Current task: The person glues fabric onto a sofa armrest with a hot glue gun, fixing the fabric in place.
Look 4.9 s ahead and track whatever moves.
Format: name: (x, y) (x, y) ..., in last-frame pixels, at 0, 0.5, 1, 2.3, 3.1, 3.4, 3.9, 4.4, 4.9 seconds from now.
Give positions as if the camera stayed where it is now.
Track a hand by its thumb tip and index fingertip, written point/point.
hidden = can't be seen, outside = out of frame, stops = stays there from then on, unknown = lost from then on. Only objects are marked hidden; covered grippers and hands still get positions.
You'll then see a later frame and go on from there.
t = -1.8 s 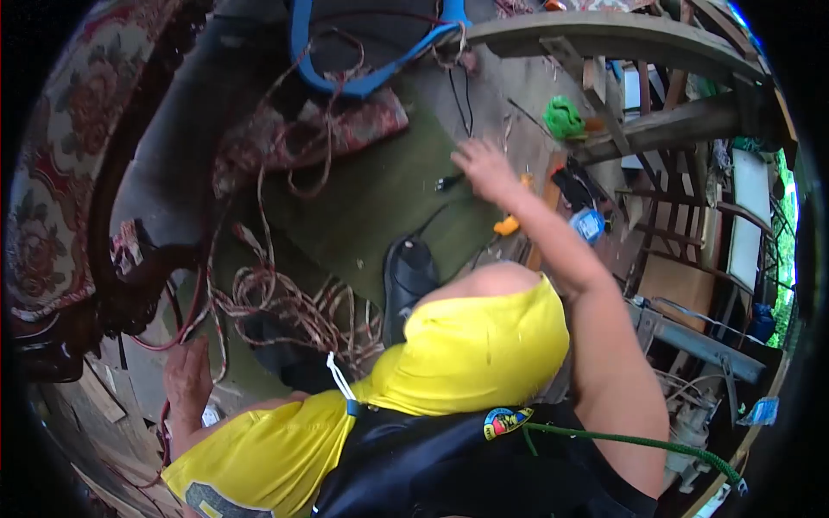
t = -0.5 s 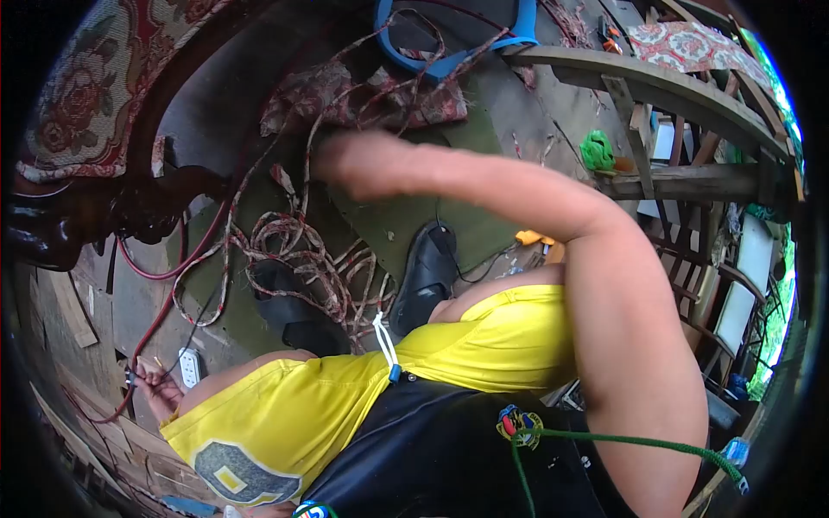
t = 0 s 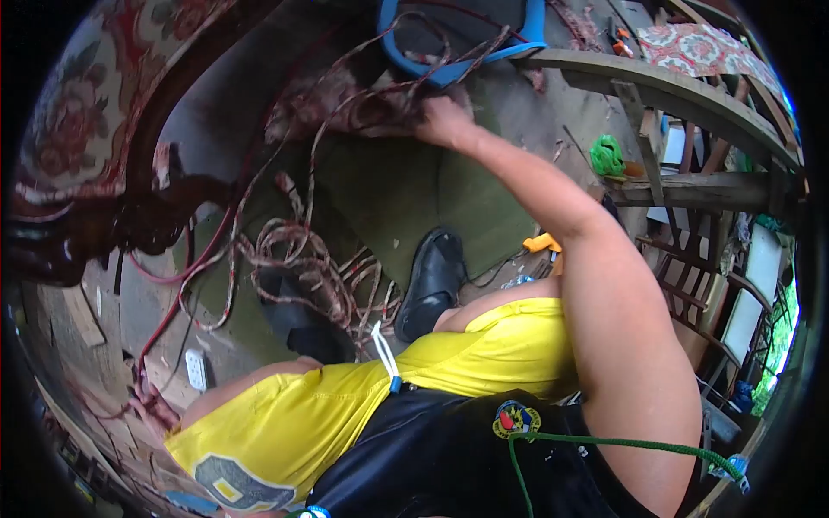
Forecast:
long floral fabric piping cord: (311, 265) (313, 248) (323, 243) (304, 259) stops
black power cord with plug: (181, 356) (199, 341) (378, 127) (188, 393) (188, 373) (189, 369) (241, 322) stops
left hand: (180, 374)/(189, 365) (149, 381)/(157, 372) (321, 198)/(326, 196) (190, 414)/(192, 408) (183, 388)/(184, 384) (185, 379)/(184, 379) (244, 383)/(244, 382) (197, 357)/(194, 355) (163, 329)/(160, 326)
right hand: (418, 123)/(423, 111) (370, 131)/(360, 115) (335, 200)/(320, 176) (384, 123)/(370, 116) (407, 122)/(403, 115) (409, 126)/(404, 118) (433, 105)/(431, 98) (610, 192)/(614, 183) (534, 237)/(534, 255)

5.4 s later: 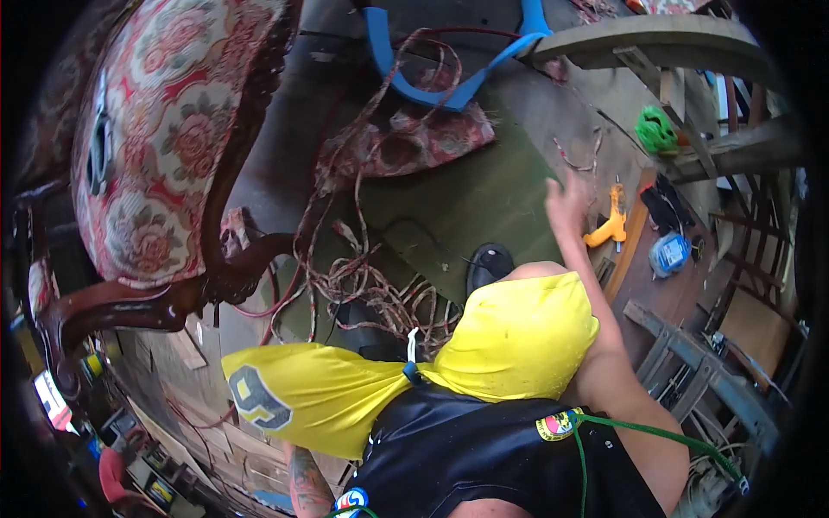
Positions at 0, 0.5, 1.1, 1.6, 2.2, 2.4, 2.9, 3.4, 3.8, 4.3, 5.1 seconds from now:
long floral fabric piping cord: (356, 278) (362, 264) (336, 295) (341, 289) (325, 260) (285, 225) (283, 226) (237, 299) (260, 269) (246, 220) (350, 207)
left hand: (279, 375)/(286, 368) (222, 363)/(249, 339) (211, 395)/(217, 370) (312, 273)/(309, 267) (283, 256)/(294, 249) (181, 259)/(196, 243) (115, 348)/(117, 306) unknown
right hand: (553, 184)/(567, 172) (461, 157)/(454, 149) (473, 52)/(469, 41) outside (361, 199)/(342, 172) (272, 282)/(231, 213) (332, 211)/(342, 193) (322, 314)/(334, 300) (339, 262)/(337, 220) (320, 204)/(333, 168) (374, 155)/(385, 134)

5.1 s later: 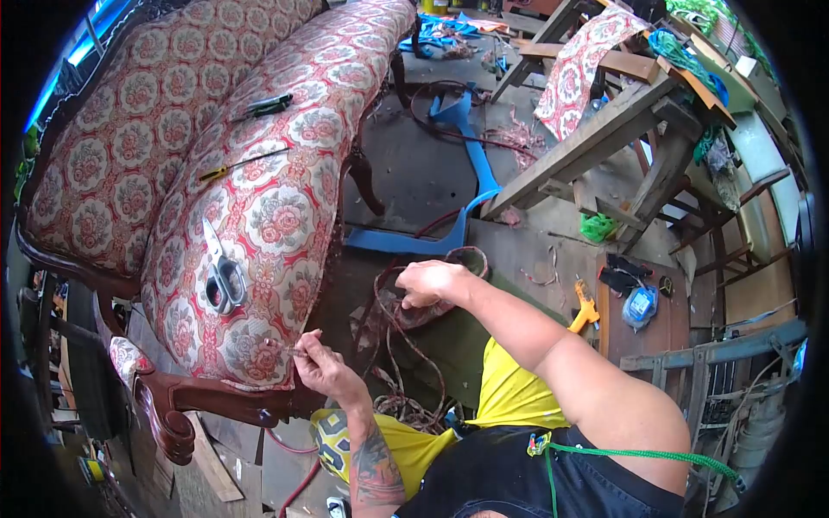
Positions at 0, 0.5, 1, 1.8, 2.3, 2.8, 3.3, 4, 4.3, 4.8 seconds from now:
orange hot glue gun: (586, 310) (586, 310) (586, 310) (584, 302) (580, 283) (568, 263) (532, 270) (525, 473) (443, 468) outside
long floral fabric piping cord: (395, 343) (395, 337) (415, 359) (374, 391) (320, 411) (146, 467) hidden (86, 436) (80, 425) (120, 436)
left hand: (304, 336)/(319, 335) (337, 321)/(348, 323) (325, 338)/(338, 335) (346, 423)/(342, 426) (341, 417)/(336, 426) (148, 491)/(162, 485) unknown
right hand: (410, 306)/(412, 293) (418, 304)/(420, 293) (418, 292)/(416, 277) (560, 315)/(562, 319) (581, 313)/(586, 317) (615, 305)/(622, 305) (589, 313)/(591, 315) outside/(546, 514) outside outside

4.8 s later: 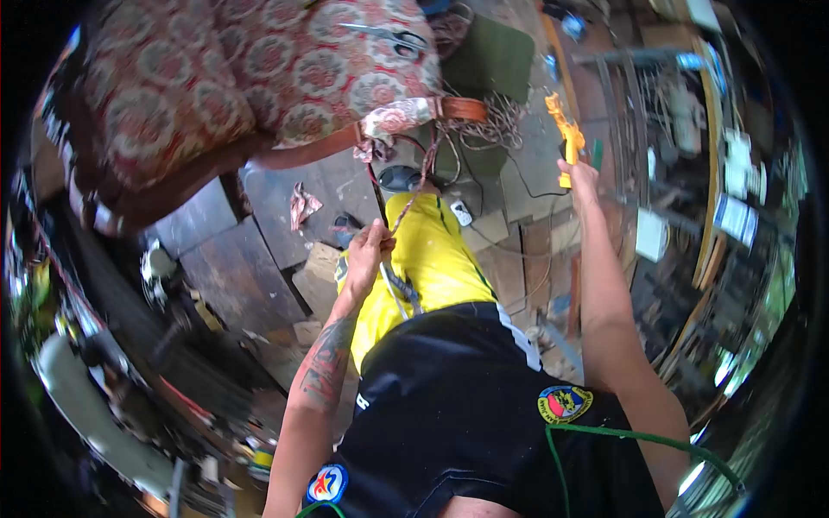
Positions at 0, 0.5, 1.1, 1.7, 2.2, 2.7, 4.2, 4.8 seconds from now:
orange hot glue gun: (569, 133) (527, 162) (481, 158) (479, 176) stops
long floral fabric piping cord: (414, 194) (413, 185) (429, 162) (414, 176) (430, 183) (473, 174) (485, 202) (447, 211)
left hand: (375, 221)/(387, 235) (359, 205)/(375, 219) (403, 161)/(412, 169) (399, 156)/(407, 158) (394, 170)/(394, 164) (387, 145)/(385, 140) (434, 315)/(437, 306) (391, 310)/(387, 295)
right hand: (557, 160)/(562, 163) (516, 183)/(520, 188) (472, 165)/(481, 169) (392, 173)/(392, 160) (388, 174)/(387, 169) (497, 155)/(488, 149) (537, 218)/(532, 214) (500, 209)/(489, 233)

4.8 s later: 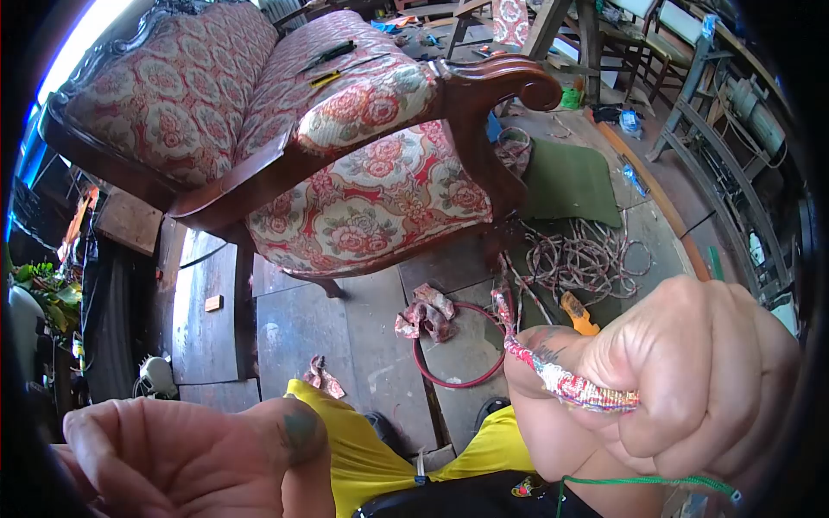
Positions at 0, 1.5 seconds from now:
long floral fabric piping cord: (525, 352) (475, 226)
right hand: (675, 300)/(670, 377) (426, 145)/(410, 146)

